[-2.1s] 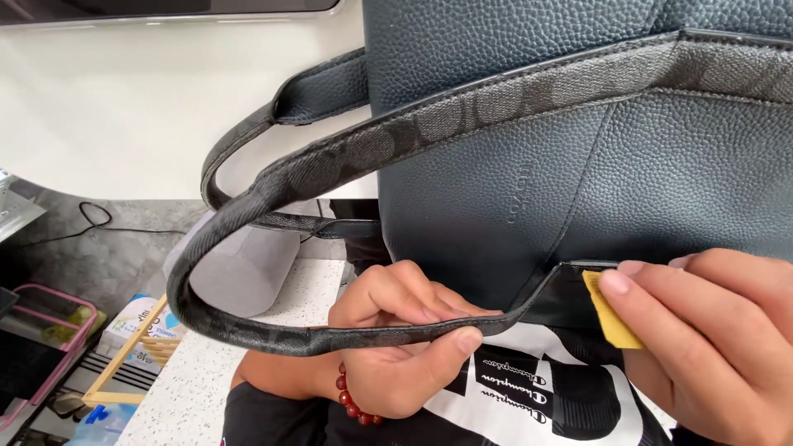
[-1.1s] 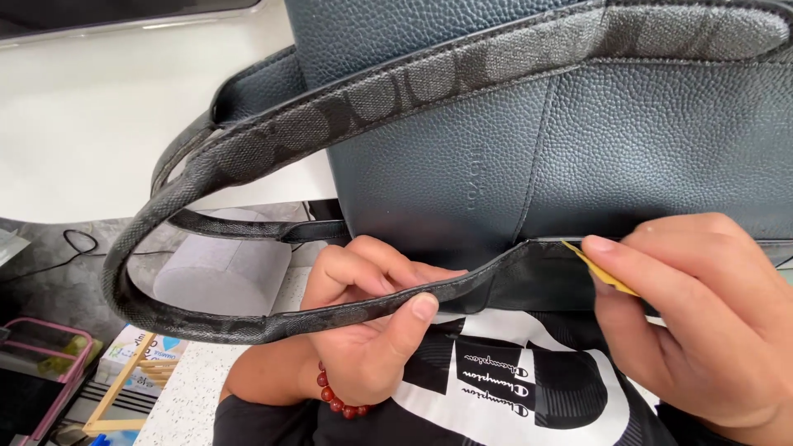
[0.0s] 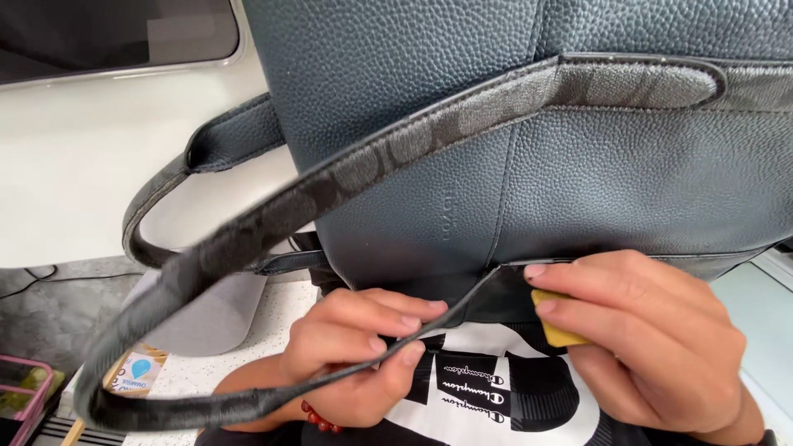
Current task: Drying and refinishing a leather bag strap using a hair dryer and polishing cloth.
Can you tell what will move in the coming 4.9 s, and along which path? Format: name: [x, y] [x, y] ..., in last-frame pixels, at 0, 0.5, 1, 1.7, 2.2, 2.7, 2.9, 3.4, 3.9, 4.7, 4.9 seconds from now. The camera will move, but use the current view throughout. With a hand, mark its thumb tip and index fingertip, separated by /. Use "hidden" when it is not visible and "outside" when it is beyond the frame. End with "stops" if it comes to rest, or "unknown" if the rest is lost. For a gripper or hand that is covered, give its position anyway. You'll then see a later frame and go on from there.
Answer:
small yellow sanding cloth: [558, 322] [531, 347] [503, 303] [484, 299] [532, 303] [475, 312] [488, 307] [470, 362] [526, 311] [478, 394] [479, 370]
dark patterned leather bag strap: [310, 384] [433, 364] [459, 350] [455, 347] [456, 345] [450, 353] [451, 355] [436, 404] [424, 408] [448, 413] [446, 412]
left hand: [414, 349]/[375, 337] [435, 385]/[410, 372] [434, 400]/[434, 381] [424, 397]/[431, 370] [426, 397]/[435, 360] [423, 402]/[427, 371] [428, 400]/[426, 381] [436, 392]/[425, 391] [431, 393]/[420, 393] [447, 400]/[441, 400] [444, 399]/[439, 399]
right hand: [567, 314]/[557, 288] [536, 341]/[528, 303] [524, 287]/[515, 269] [503, 313]/[490, 274] [539, 290]/[550, 281] [491, 332]/[484, 309] [509, 329]/[501, 307] [494, 367]/[488, 348] [550, 323]/[541, 314] [495, 362]/[488, 342] [494, 362]/[481, 337]

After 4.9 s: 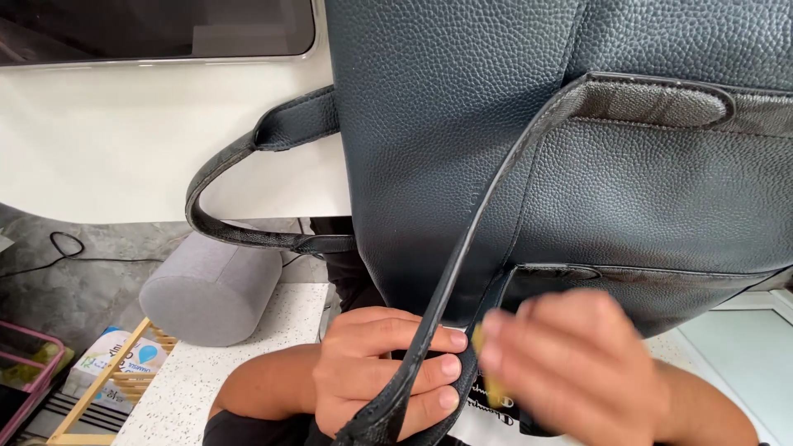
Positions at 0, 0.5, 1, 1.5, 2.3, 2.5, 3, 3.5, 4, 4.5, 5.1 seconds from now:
small yellow sanding cloth: [491, 367] [482, 381] [508, 322] [556, 334] [487, 340] [498, 326] [490, 341] [487, 344] [494, 343] [497, 336] [496, 332]
dark patterned leather bag strap: [456, 404] [454, 405] [450, 398] [455, 403] [451, 398] [453, 396] [452, 395] [433, 403] [453, 402] [459, 401] [395, 405]
left hand: [454, 392]/[450, 391] [456, 390]/[447, 388] [451, 387]/[442, 387] [459, 393]/[450, 387] [453, 388]/[446, 384] [452, 390]/[446, 383] [456, 384]/[448, 379] [462, 391]/[444, 373] [451, 378]/[449, 377] [460, 393]/[455, 376] [471, 371]/[439, 366]
right hand: [504, 361]/[495, 335] [503, 366]/[498, 340] [520, 348]/[521, 321] [561, 347]/[578, 327] [502, 374]/[514, 364] [508, 365]/[525, 360] [507, 361]/[529, 364] [505, 372]/[526, 367] [515, 365]/[539, 367] [514, 356]/[534, 355] [508, 378]/[525, 361]

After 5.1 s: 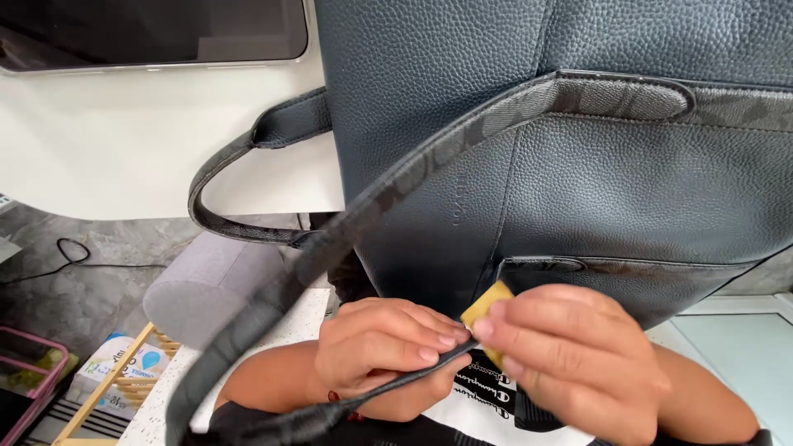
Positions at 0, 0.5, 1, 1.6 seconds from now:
small yellow sanding cloth: [488, 316] [504, 302] [486, 353] [491, 428]
dark patterned leather bag strap: [390, 387] [377, 363] [373, 383] [391, 377]
left hand: [465, 356]/[432, 348] [456, 348]/[428, 332] [458, 359]/[430, 358] [453, 370]/[423, 375]
right hand: [500, 361]/[515, 343] [518, 369]/[530, 350] [503, 385]/[523, 386] [491, 426]/[519, 443]

